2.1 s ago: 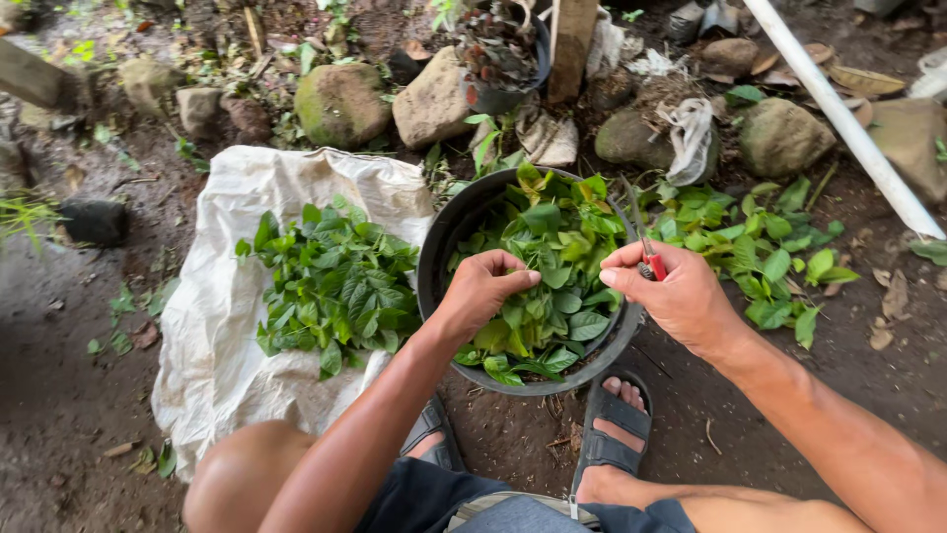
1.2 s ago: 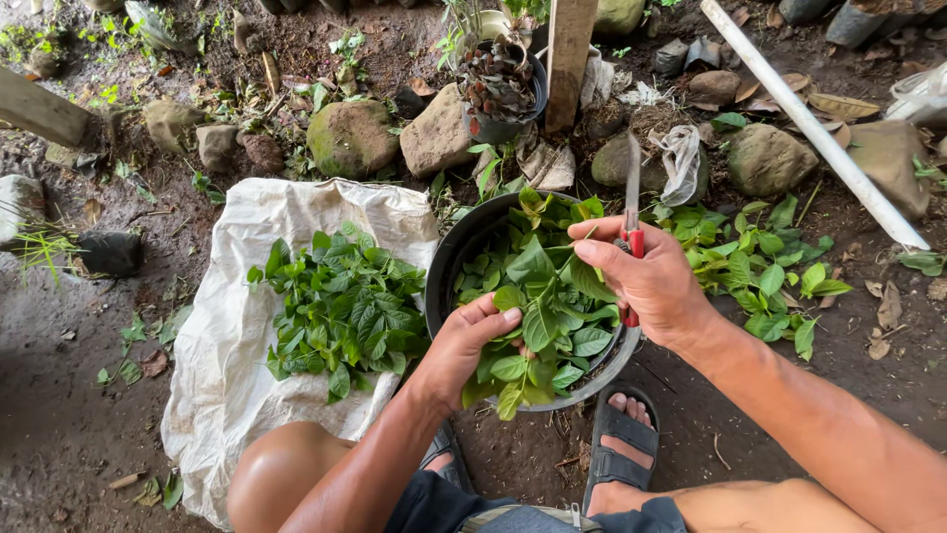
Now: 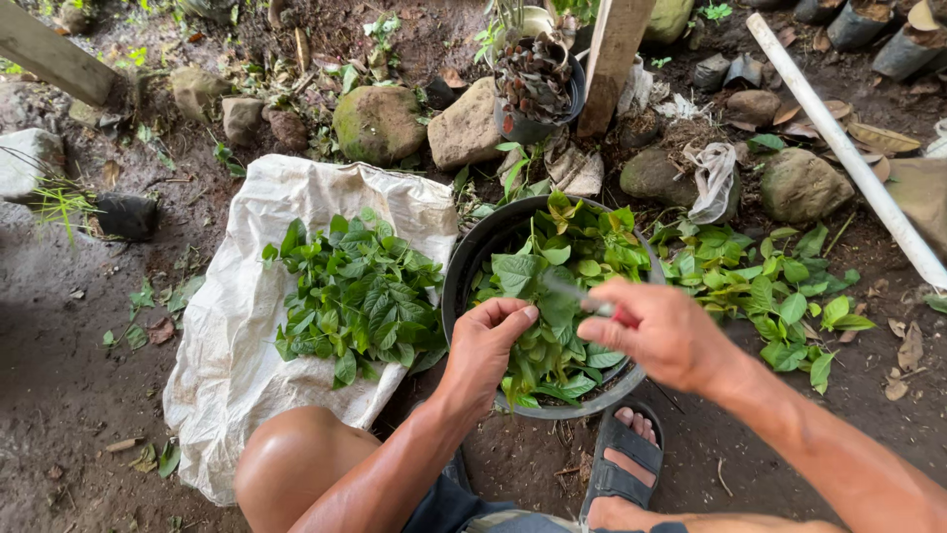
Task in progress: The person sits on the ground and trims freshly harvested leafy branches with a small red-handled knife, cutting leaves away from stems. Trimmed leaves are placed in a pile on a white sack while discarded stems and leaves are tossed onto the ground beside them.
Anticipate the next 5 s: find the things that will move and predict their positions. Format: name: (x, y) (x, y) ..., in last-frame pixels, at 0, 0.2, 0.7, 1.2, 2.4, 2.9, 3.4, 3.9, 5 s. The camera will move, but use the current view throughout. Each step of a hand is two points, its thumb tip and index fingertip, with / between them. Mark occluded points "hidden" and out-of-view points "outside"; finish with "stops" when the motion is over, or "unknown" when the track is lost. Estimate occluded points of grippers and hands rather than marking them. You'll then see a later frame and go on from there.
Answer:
small red-handled knife: (592, 303) (567, 324) (568, 320) (579, 355) (558, 348) (716, 296) (730, 308) (641, 302) (608, 329)
leafy green branch: (539, 318) (538, 325) (550, 366) (550, 411) (498, 309) (342, 289) hidden hidden hidden
left hand: (530, 312)/(533, 317) (536, 315)/(541, 317) (545, 339)/(544, 344) (547, 351)/(554, 348) (456, 278)/(468, 269) (324, 271)/(326, 263) (556, 334)/(531, 328) (523, 292)/(528, 295) (564, 339)/(556, 333)
right hand: (588, 324)/(595, 304) (562, 338)/(581, 333) (575, 334)/(604, 347) (569, 373)/(588, 351) (528, 366)/(530, 367) (665, 298)/(667, 302) (690, 319)/(698, 300) (604, 322)/(597, 314) (589, 349)/(584, 334)

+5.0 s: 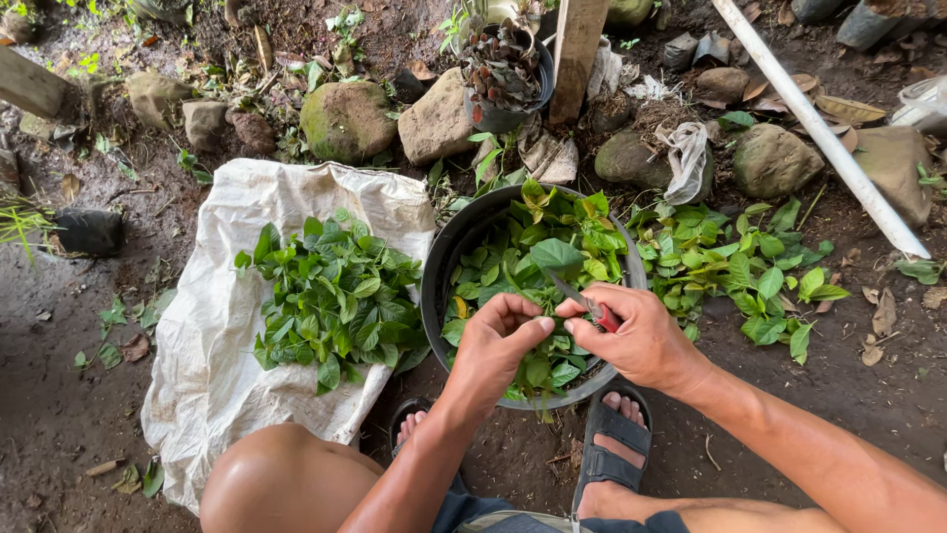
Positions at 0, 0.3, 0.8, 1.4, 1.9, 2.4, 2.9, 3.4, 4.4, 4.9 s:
small red-handled knife: (590, 306) (585, 321) (575, 327) (564, 331) (558, 330) (623, 322) (611, 330) (595, 338) (641, 310) (568, 315)
leafy branch with yellow-green tips: (550, 329) (543, 342) (535, 343) (542, 337) (550, 341) (539, 392) (548, 407) (557, 367) (528, 326) (539, 316)
left hand: (547, 320)/(540, 315) (544, 331)/(543, 327) (532, 321)/(532, 322) (538, 328)/(537, 323) (548, 331)/(551, 331) (548, 337)/(556, 344) (567, 353)/(570, 350) (558, 348)/(562, 339) (483, 284)/(495, 286) (499, 281)/(501, 284)
right hand: (572, 327)/(568, 313) (571, 336)/(567, 323) (558, 352)/(577, 328) (562, 348)/(567, 321) (565, 344)/(575, 339) (590, 345)/(578, 323) (577, 345)/(578, 338) (581, 360)/(595, 327) (600, 324)/(603, 318) (564, 325)/(565, 307)

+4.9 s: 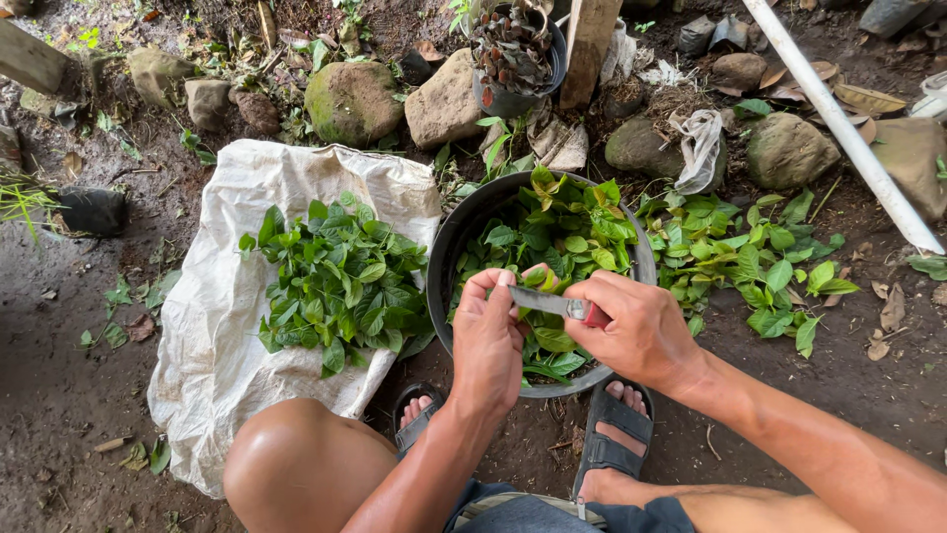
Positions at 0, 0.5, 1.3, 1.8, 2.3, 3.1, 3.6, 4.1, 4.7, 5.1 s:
small red-handled knife: (574, 308) (591, 294) (586, 324) (625, 284) (801, 264) (658, 273) (572, 310) (569, 321) (614, 285) (576, 329)
leafy branch with yellow-green tips: (545, 308) (551, 304) (540, 290) (566, 269) (352, 290) hidden hidden hidden hidden hidden
short leafy green sprig: hidden hidden hidden hidden hidden (541, 327) (550, 353) (538, 369) (531, 376) (534, 384)
left hand: (504, 272)/(507, 275) (505, 282)/(510, 284) (497, 280)/(518, 273) (517, 277)/(523, 278) (387, 264)/(385, 259) (539, 288)/(535, 287) (536, 310)/(542, 305) (546, 327)/(553, 317) (544, 327)/(549, 326) (549, 333)/(554, 327)
right hand: (570, 318)/(571, 299) (589, 299)/(595, 292) (582, 337)/(571, 302) (612, 289)/(628, 285) (758, 272)/(796, 253) (625, 290)/(626, 269) (564, 332)/(573, 299) (558, 342)/(575, 306) (606, 303)/(617, 276) (565, 350)/(576, 312)

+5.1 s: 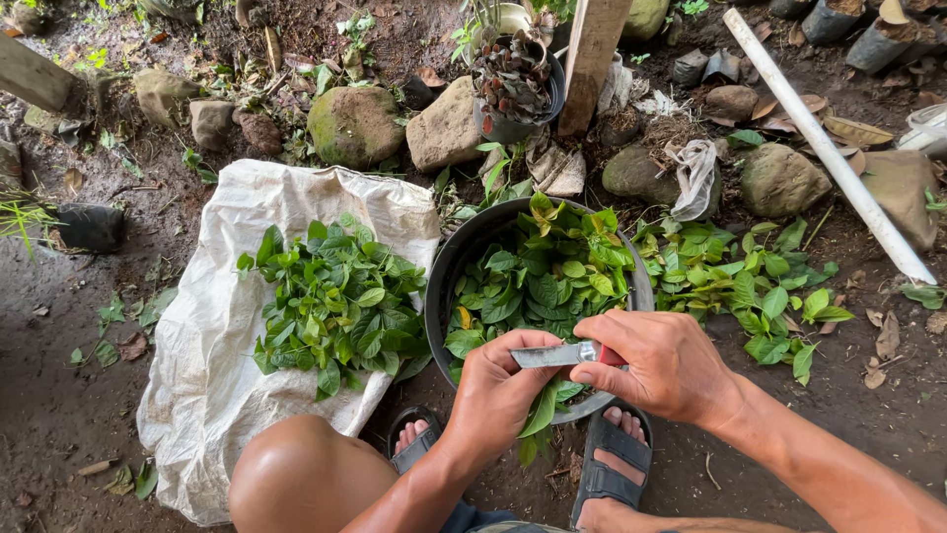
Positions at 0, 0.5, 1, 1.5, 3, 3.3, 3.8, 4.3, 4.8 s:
small red-handled knife: (584, 352) (587, 359) hidden hidden (644, 262) (587, 310) (537, 321) (654, 186) (665, 293)
short leafy green sprig: (542, 409) (541, 429) (420, 363) hidden hidden hidden hidden hidden hidden
long leafy green branch: hidden hidden hidden hidden (568, 299) (543, 337) (469, 343) (537, 314) (579, 385)
left hand: (556, 356)/(561, 351) (562, 366)/(571, 368) (418, 292)/(428, 289) (498, 367)/(487, 360) (524, 310)/(520, 260) (522, 310)/(523, 268) (443, 345)/(441, 332) (505, 258)/(520, 245) (596, 293)/(607, 304)
right hand: (573, 374)/(584, 335) (579, 384)/(583, 348) (689, 294)/(656, 301) (657, 306)/(638, 312) (603, 266)/(613, 272) (547, 327)/(547, 321) (502, 337)/(496, 325) (610, 213)/(588, 203) (654, 310)/(663, 283)

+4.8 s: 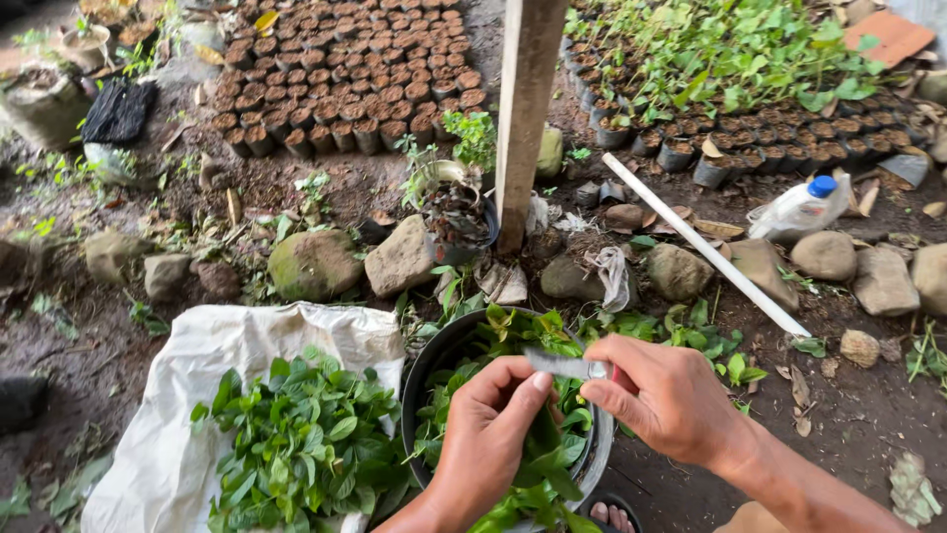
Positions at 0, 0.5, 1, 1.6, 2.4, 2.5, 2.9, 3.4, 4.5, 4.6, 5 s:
small red-handled knife: (595, 370) (575, 400) (621, 348) (571, 408) (574, 369) (579, 360) (559, 366) (593, 312) (544, 393) (538, 400) (540, 408)
long leafy green branch: (545, 466) (548, 483) (543, 476) (544, 483) (507, 407) (500, 386) (518, 430) (559, 387) (516, 412) (520, 417) (516, 472)
left hand: (543, 380)/(554, 388) (554, 407)/(561, 406) (546, 408)/(551, 410) (547, 421)/(554, 411) (493, 349)/(490, 345) (480, 338)/(478, 338) (491, 334)/(491, 338) (519, 399)/(521, 394) (503, 396)/(512, 398) (511, 407)/(522, 409) (511, 438)/(520, 448)
right hand: (588, 385)/(593, 363) (564, 420)/(578, 384) (614, 356)/(621, 367) (556, 431)/(568, 395) (541, 395)/(537, 378) (542, 375)/(537, 361) (526, 385)/(523, 366) (553, 333)/(568, 341) (545, 407)/(550, 398) (536, 413)/(552, 404) (548, 417)/(567, 419)

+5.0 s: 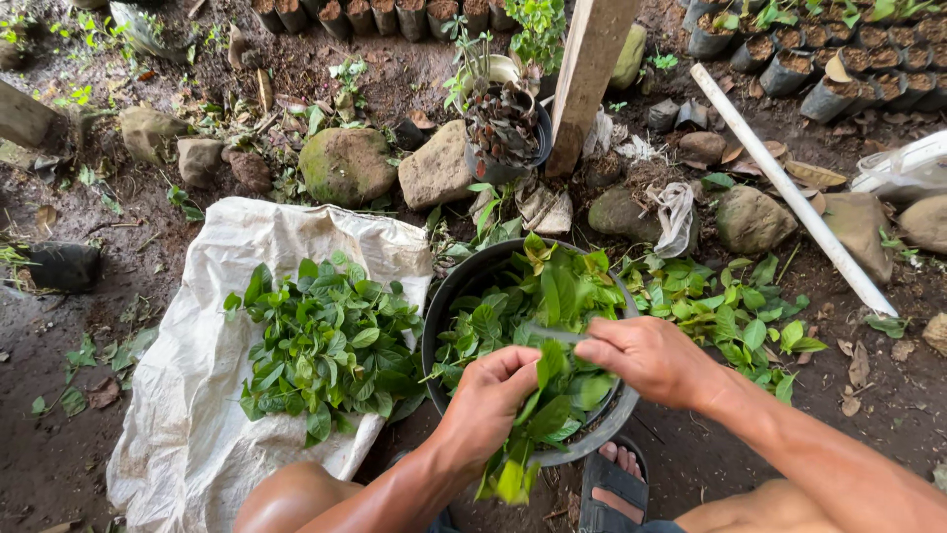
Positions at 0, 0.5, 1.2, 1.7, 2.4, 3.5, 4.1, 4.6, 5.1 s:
small red-handled knife: (579, 339) (563, 349) (585, 347) (593, 313) (655, 289) (592, 305) (647, 282) (584, 330) (592, 328)
long leafy green branch: (545, 397) (531, 373) (549, 409) (542, 420) (292, 314) hidden hidden hidden hidden
branch with broad dark green leaves: hidden hidden hidden hidden hidden (528, 315) (520, 378) (523, 448) (512, 464)
left hand: (545, 365)/(552, 375) (533, 350)/(534, 349) (547, 360)/(556, 365) (546, 357)/(556, 367) (244, 262)/(266, 246) (479, 288)/(487, 289) (537, 313)/(540, 306) (553, 336)/(565, 330) (559, 344)/(570, 338)
right hand: (587, 350)/(604, 354) (555, 366)/(575, 353) (585, 362)/(587, 345) (596, 325)/(603, 329) (626, 299)/(602, 298) (554, 335)/(553, 316) (601, 295)/(600, 282) (570, 356)/(583, 318) (582, 340)/(599, 316)

